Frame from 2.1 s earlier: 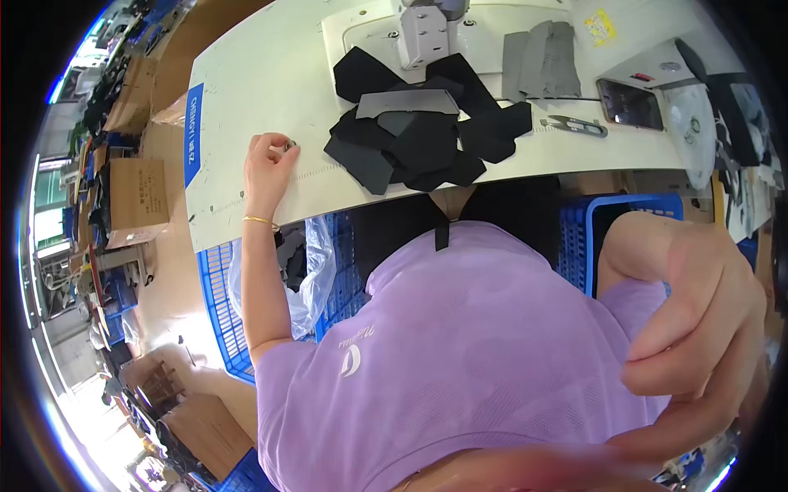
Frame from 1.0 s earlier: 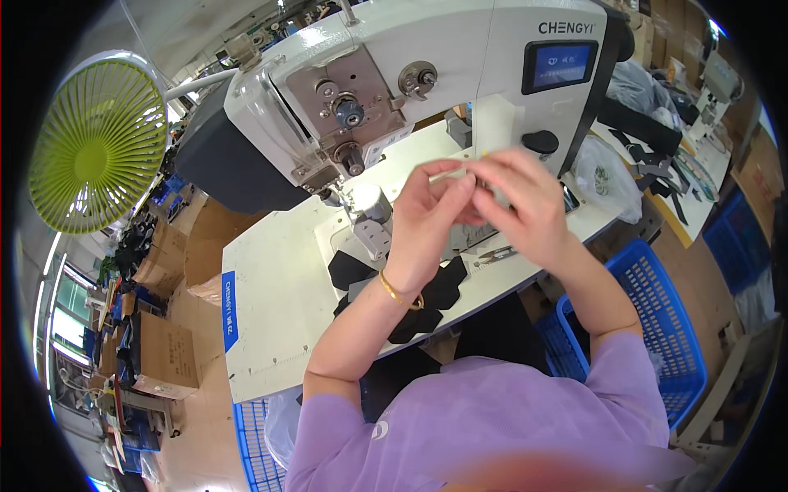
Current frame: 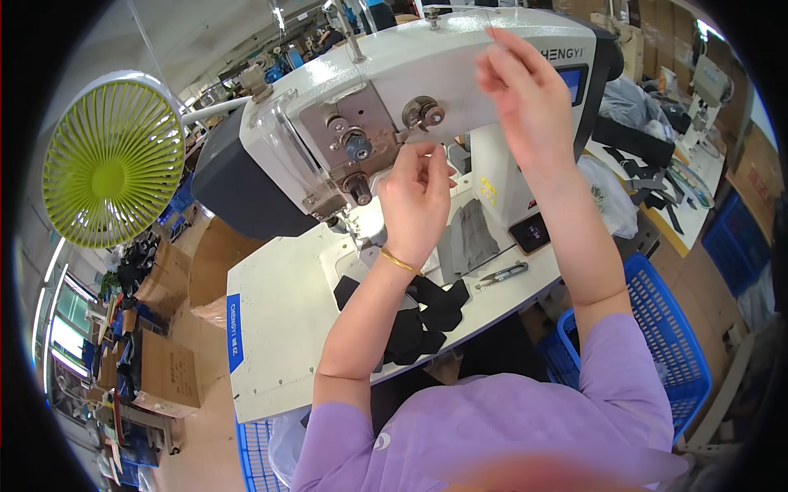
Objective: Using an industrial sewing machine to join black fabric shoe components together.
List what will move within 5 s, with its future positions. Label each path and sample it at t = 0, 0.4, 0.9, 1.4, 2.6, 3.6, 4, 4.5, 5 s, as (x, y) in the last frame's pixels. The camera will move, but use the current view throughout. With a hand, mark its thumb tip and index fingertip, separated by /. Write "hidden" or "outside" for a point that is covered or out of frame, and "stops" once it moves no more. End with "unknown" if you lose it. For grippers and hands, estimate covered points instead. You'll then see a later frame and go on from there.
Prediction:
metal thread snips: (502, 273) (502, 273) (502, 273) (502, 273) (502, 273) (455, 128) (478, 203) (482, 281) (465, 263)
left hand: (439, 152)/(438, 155) (445, 181)/(442, 176) (450, 141)/(459, 136) (437, 135)/(447, 144) (444, 177)/(443, 180) (471, 208)/(474, 207) (571, 324)/(579, 310) (465, 352)/(463, 345) (389, 307)/(385, 298)
right hand: (500, 51)/(486, 26) (430, 140)/(438, 138) (473, 148)/(477, 141) (445, 142)/(442, 133) (484, 189)/(487, 185) (459, 129)/(478, 136) (474, 221)/(484, 211) (496, 279)/(495, 266) (411, 306)/(421, 302)

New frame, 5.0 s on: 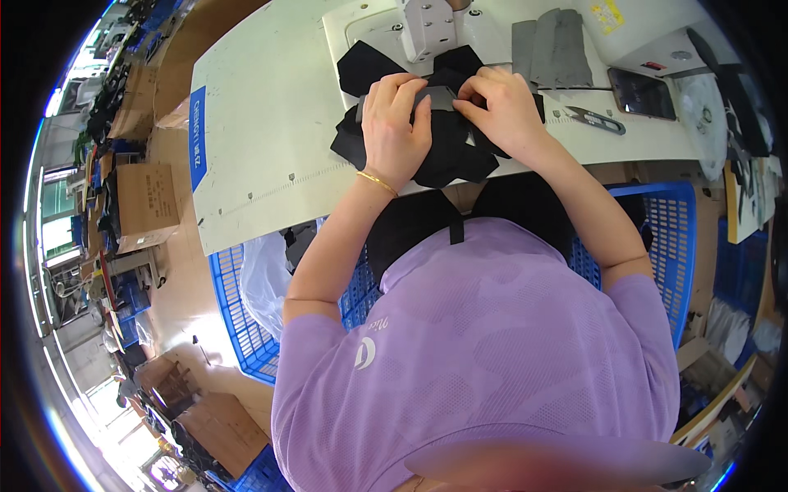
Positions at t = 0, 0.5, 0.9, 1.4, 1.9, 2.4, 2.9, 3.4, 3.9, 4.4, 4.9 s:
grey fabric strip: (433, 98) (393, 88) (393, 87) (421, 82) (415, 50) (412, 28) outside outside outside outside hidden
black fabric shoe panel: (443, 133) (422, 121) (419, 119) (417, 125) (413, 91) (409, 64) (394, 41) (389, 37) (402, 46) (412, 47) (405, 48)
left hand: (425, 98)/(423, 84) (398, 114)/(410, 102) (402, 95)/(404, 69) (414, 67)/(414, 65) (400, 35)/(402, 30) (398, 16)/(402, 10) outside outside outside (402, 16)/outside (398, 15)/outside
right hand: (456, 104)/(470, 103) (448, 97)/(449, 75) (443, 107)/(442, 92) (456, 87)/(444, 86) outside (453, 32)/(454, 48) (442, 1)/(429, 22) outside/(424, 19) (436, 2)/(419, 14) (408, 26)/(421, 40) (408, 25)/(415, 38)

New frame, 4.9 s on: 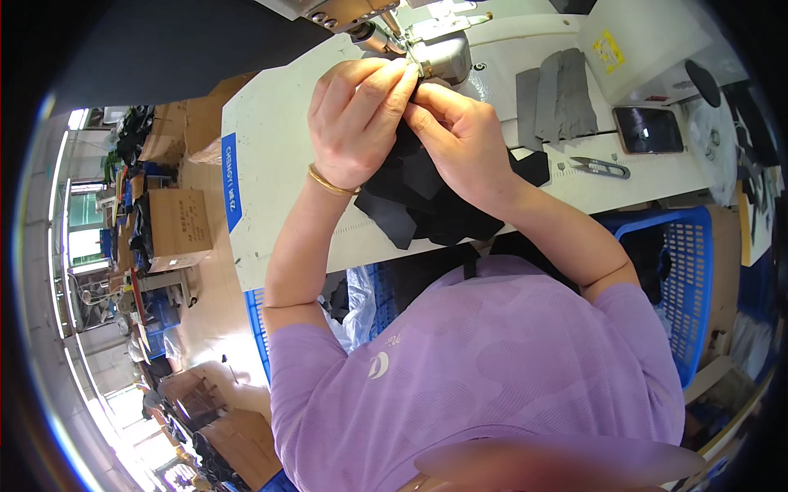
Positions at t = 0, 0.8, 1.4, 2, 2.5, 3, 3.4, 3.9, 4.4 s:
grey fabric strip: hidden hidden hidden hidden (294, 135) (383, 115) (387, 118) (371, 132) (303, 288)
black fabric shoe panel: (404, 141) (397, 129) (392, 111) (381, 95) (355, 162) (359, 212) (362, 216) (358, 224) (325, 307)
left hand: (399, 98)/(409, 68) (388, 91)/(399, 62) (384, 80)/(391, 58) (357, 51)/(374, 62) (332, 140)/(330, 144) (341, 191)/(354, 193) (345, 196)/(360, 199) (342, 201)/(357, 202) (315, 295)/(316, 289)
right hand: (408, 110)/(416, 118) (397, 99)/(390, 94) (393, 102)/(391, 93) (410, 101)/(412, 110) (376, 159)/(382, 132) (374, 147)/(379, 169) (381, 151)/(380, 176) (365, 178)/(375, 188) (377, 227)/(373, 230)

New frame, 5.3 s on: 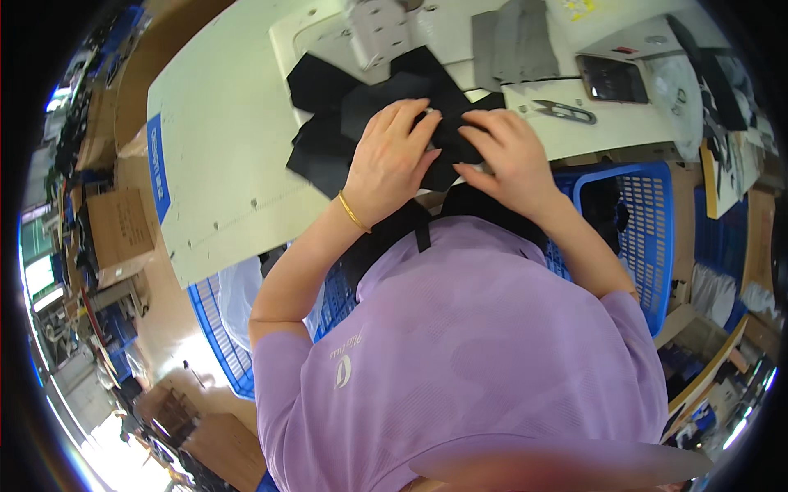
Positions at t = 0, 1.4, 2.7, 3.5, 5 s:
grey fabric strip: (492, 47) (490, 36) (322, 111) (326, 103) outside
black fabric shoe panel: (437, 129) (353, 113) (404, 147) (399, 146) (338, 46)
left hand: (436, 150)/(443, 120) (332, 96)/(334, 86) (379, 80)/(385, 76) (380, 83)/(384, 85) outside
right hand: (467, 165)/(469, 130) (497, 10)/(494, 0) (420, 98)/(428, 98) (432, 104)/(421, 102) outside/(368, 15)

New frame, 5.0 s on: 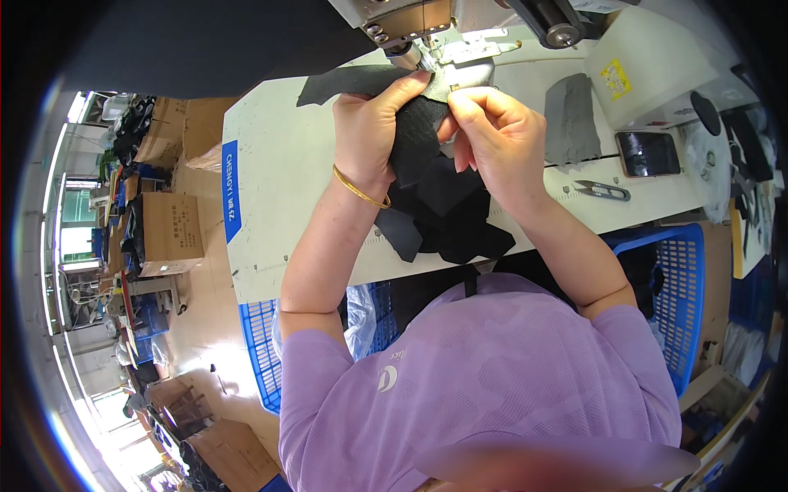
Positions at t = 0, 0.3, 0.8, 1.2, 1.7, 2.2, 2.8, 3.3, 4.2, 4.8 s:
metal thread snips: (602, 189) (602, 189) (602, 189) (602, 189) (602, 189) (602, 189) (592, 192) (493, 185) (524, 150) (510, 149)
grey fabric strip: (369, 81) (369, 80) (375, 76) (371, 75) (368, 60) (362, 51) (338, 60) (363, 184) (317, 196) (317, 196)
black fabric shoe panel: (419, 138) (419, 140) (410, 147) (404, 144) (396, 135) (388, 106) (387, 109) (419, 196) (326, 224) (326, 224)
black fabric shoe panel: hidden hidden hidden hidden hidden hidden (455, 185) (455, 185) (455, 185) (479, 178)
left hand: (419, 77)/(423, 80) (419, 78)/(421, 77) (424, 93)/(427, 85) (422, 91)/(424, 82) (415, 78)/(418, 65) (389, 65)/(392, 59) (390, 67)/(400, 64) (412, 161)/(404, 156) (310, 200)/(297, 207) (482, 187)/(473, 161)
right hand: (458, 101)/(443, 114) (458, 101)/(444, 116) (467, 101)/(454, 128) (451, 104)/(437, 128) (450, 106)/(432, 121) (450, 120)/(432, 132) (603, 199)/(604, 184) (487, 194)/(501, 178) (511, 152)/(522, 142) (489, 146)/(488, 159)

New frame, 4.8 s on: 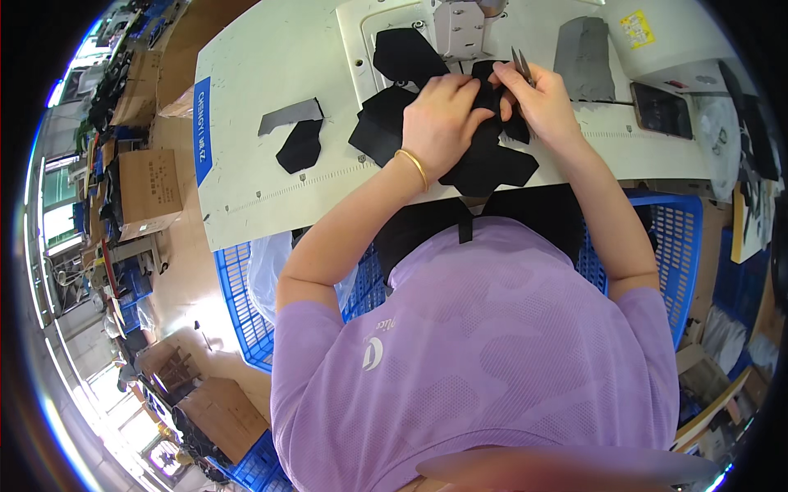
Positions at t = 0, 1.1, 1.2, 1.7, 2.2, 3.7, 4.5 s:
metal thread snips: (523, 70) (483, 143) (478, 140) (466, 140) (577, 35) (555, 37) (539, 92)
black fabric shoe panel: (484, 98) (430, 87) (425, 85) (374, 69) (361, 102) (453, 131) (489, 157)
grey fabric strip: hidden hidden hidden (582, 65) (582, 65) (567, 71) (428, 107)
left hand: (484, 113)/(476, 84) (403, 64)/(415, 66) (401, 63)/(411, 67) (321, 56)/(338, 64) (347, 55)/(353, 45) (435, 90)/(438, 83) (473, 108)/(469, 83)
right hand: (496, 68)/(492, 83) (477, 126)/(460, 103) (473, 125)/(456, 102) (473, 123)/(451, 101) (572, 38)/(570, 21) (553, 40)/(548, 28) (479, 97)/(491, 122)

